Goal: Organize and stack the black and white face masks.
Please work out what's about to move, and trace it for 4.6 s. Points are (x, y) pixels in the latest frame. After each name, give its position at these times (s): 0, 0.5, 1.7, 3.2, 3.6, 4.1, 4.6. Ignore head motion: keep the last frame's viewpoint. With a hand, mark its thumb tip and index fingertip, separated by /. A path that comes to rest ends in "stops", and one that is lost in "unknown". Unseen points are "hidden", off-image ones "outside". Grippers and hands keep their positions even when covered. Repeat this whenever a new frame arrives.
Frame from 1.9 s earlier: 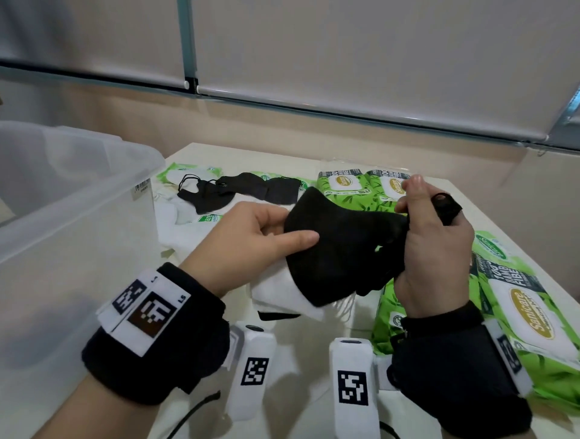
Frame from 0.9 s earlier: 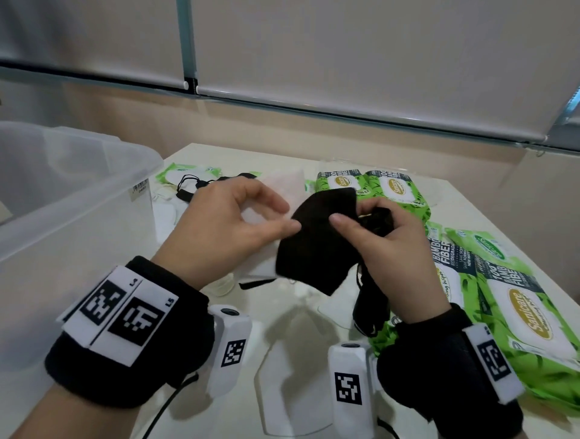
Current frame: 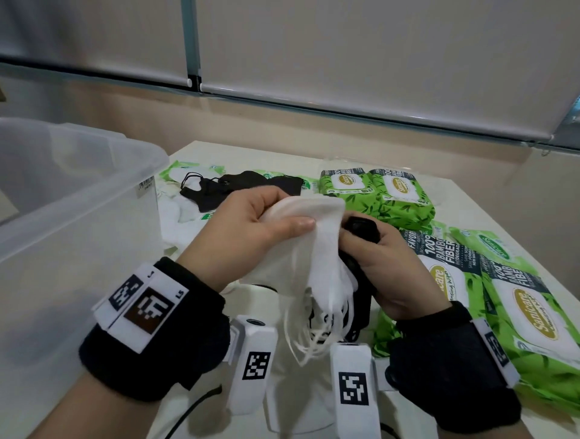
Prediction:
stack of mostly white face masks: (301, 249) (276, 209) (291, 249) (283, 248) (281, 249) (283, 252) (278, 252)
bunch of black face masks: (361, 272) (361, 246) (372, 286) (351, 270) (356, 256) (364, 274) (359, 282)
creased black face mask: hidden (316, 229) (325, 216) (330, 204) (316, 207) (315, 211) (311, 209)
left hand: (323, 223)/(306, 214) (299, 200)/(295, 193) (328, 237)/(324, 220) (325, 206)/(311, 218) (313, 198)/(305, 208) (311, 203)/(298, 212) (288, 184)/(291, 201)
right hand: (324, 227)/(313, 220) (407, 188)/(384, 198) (346, 206)/(336, 208) (369, 186)/(349, 181) (399, 180)/(338, 204) (351, 181)/(349, 210) (343, 207)/(347, 210)

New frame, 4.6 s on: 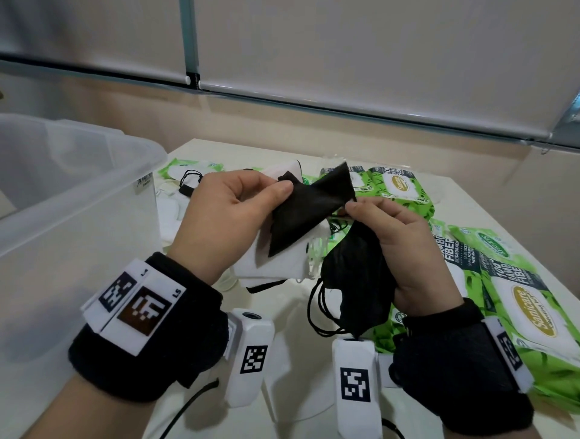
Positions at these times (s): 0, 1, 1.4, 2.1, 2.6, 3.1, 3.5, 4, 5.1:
stack of mostly white face masks: (276, 249) (273, 237) (273, 253) (281, 268) (295, 205) (289, 263) (281, 262) (274, 263) (254, 269)
bunch of black face masks: (358, 279) (356, 287) (351, 289) (358, 299) (347, 290) (355, 287) (345, 298) (362, 277) (364, 281)
creased black face mask: (310, 206) (325, 199) (312, 190) (315, 213) (329, 216) (328, 191) (333, 203) (310, 205) (294, 218)
left hand: (287, 181)/(290, 198) (292, 191)/(290, 196) (340, 216)/(312, 202) (305, 219)/(293, 231) (334, 220)/(315, 212) (304, 207)/(287, 228) (314, 212)/(304, 215) (296, 208)/(279, 221) (279, 214)/(264, 221)
right hand: (342, 205)/(346, 207) (344, 223)/(334, 222) (333, 207)/(335, 215) (332, 226)/(330, 214) (327, 211)/(330, 220) (374, 204)/(361, 221) (300, 225)/(304, 214) (355, 187)/(374, 187) (351, 196)/(371, 187)

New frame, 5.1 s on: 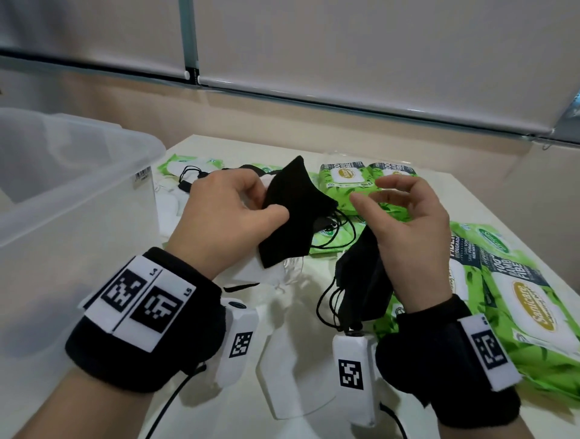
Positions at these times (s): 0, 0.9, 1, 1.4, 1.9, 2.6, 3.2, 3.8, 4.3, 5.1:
stack of mostly white face masks: (254, 264) (281, 243) (286, 257) (309, 255) (260, 214) (304, 238) (273, 272) (298, 269) (295, 240) (280, 240)
bunch of black face masks: (364, 276) (364, 284) (361, 275) (364, 287) (357, 264) (322, 265) (291, 219) (298, 226) (319, 217) (352, 221)
creased black face mask: (295, 213) (357, 225) (356, 221) hidden hidden hidden hidden hidden hidden hidden
left hand: (279, 209)/(264, 215) (307, 228)/(306, 211) (321, 233)/(314, 219) (328, 222)/(322, 221) (238, 168)/(249, 156) (355, 233)/(332, 231) (304, 191)/(281, 212) (324, 159)/(318, 212) (313, 159)/(318, 211) (269, 206)/(310, 188)
right hand: (351, 191)/(372, 181) (373, 201)/(370, 196) (363, 205)/(357, 197) (325, 222)/(314, 208) (359, 186)/(363, 181) (343, 190)/(348, 188) (313, 215)/(332, 191) (304, 236)/(310, 192) (297, 258)/(306, 170) (366, 211)/(368, 230)

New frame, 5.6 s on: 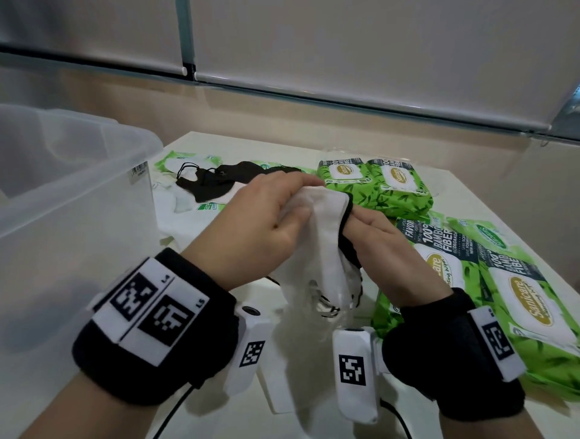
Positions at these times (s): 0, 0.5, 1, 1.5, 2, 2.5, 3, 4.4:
stack of mostly white face masks: (313, 244) (327, 223) (324, 219) (302, 201) (282, 188) (287, 215) (334, 215) (419, 195)
bunch of black face masks: (349, 237) (371, 196) hidden hidden hidden hidden hidden hidden
white face mask: (297, 364) (297, 364) (297, 364) (297, 364) (297, 364) (297, 364) (297, 364) (317, 209)
left hand: (307, 208)/(326, 182) (334, 285)/(326, 173) (295, 251)/(300, 185) (303, 190)/(292, 176) (302, 197)/(289, 174) (305, 219)/(301, 191) (323, 261)/(317, 178) (313, 202)/(298, 203)
right hand: (324, 202)/(301, 227) (331, 208)/(320, 195) (315, 245)/(308, 207) (322, 230)/(323, 209) (340, 216)/(336, 211) (315, 217)/(330, 179) (318, 219)/(325, 210) (424, 181)/(414, 185)

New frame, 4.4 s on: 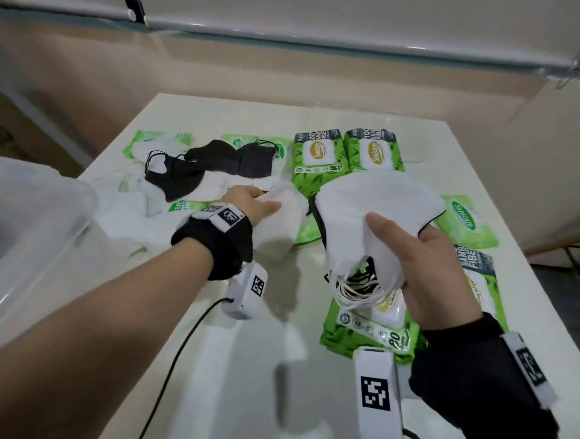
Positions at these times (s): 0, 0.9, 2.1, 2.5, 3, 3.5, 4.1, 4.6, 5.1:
stack of mostly white face masks: (367, 226) (331, 184) (323, 168) (325, 177) (327, 160) (346, 164) (337, 187) (352, 193) (368, 189)
white face mask: (279, 220) (205, 173) (232, 137) (244, 160) (237, 91) (238, 96) (245, 48) outside (299, 6)
black face mask: (214, 157) (214, 157) (244, 121) (255, 142) (255, 68) (316, 84) (353, 78) (380, 69) (391, 62)
black face mask: (174, 179) (173, 157) hidden hidden hidden hidden hidden hidden hidden
black face mask: (256, 160) (256, 160) (265, 157) (269, 164) (282, 101) hidden hidden hidden hidden
left hand: (280, 202)/(267, 199) (198, 170)/(172, 167) (245, 133)/(230, 134) (253, 163)/(240, 160) (262, 97)/(249, 93) (316, 119)/(296, 112) (324, 61)/(310, 86) (276, 139)/(262, 95) (257, 109)/(243, 28)
right hand: (371, 217)/(367, 210) (332, 178)/(325, 184) (326, 159)/(321, 160) (327, 171)/(322, 169) (333, 160)/(325, 158) (351, 153)/(341, 135) (345, 146)/(334, 129) (365, 154)/(353, 129) (382, 149)/(369, 125)

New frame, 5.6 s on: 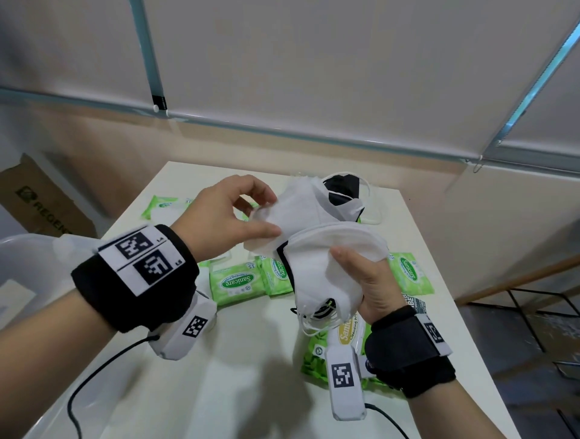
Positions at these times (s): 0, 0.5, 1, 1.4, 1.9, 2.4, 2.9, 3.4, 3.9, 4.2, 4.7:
stack of mostly white face masks: (326, 270) (311, 281) (307, 290) (313, 286) (314, 264) (325, 281) (328, 280) (331, 272) (336, 269) (339, 267) (348, 268)
white face mask: (292, 213) (251, 254) (256, 254) (263, 248) (299, 223) hidden hidden hidden (304, 214) (302, 215) (284, 225)
black face mask: (343, 187) (304, 203) (301, 203) (290, 182) (277, 205) (303, 243) (288, 224) (279, 228) (279, 256) (297, 274) (312, 271)
left hand: (281, 228)/(275, 199) (295, 230)/(284, 217) (280, 174)/(280, 200) (280, 175)/(278, 175) (293, 194)/(277, 187) (314, 264)/(316, 226) (286, 222)/(283, 203) (280, 221)/(282, 202) (287, 240)/(281, 227) (307, 242)/(296, 242) (274, 231)/(264, 220)
right hand: (329, 255)/(326, 234) (309, 270)/(308, 252) (304, 280)/(301, 256) (309, 278)/(310, 246) (320, 242)/(319, 231) (321, 245)/(318, 233) (328, 246)/(326, 238) (335, 243)/(330, 235) (333, 239)/(330, 236) (334, 230)/(315, 233) (324, 256)/(320, 240)

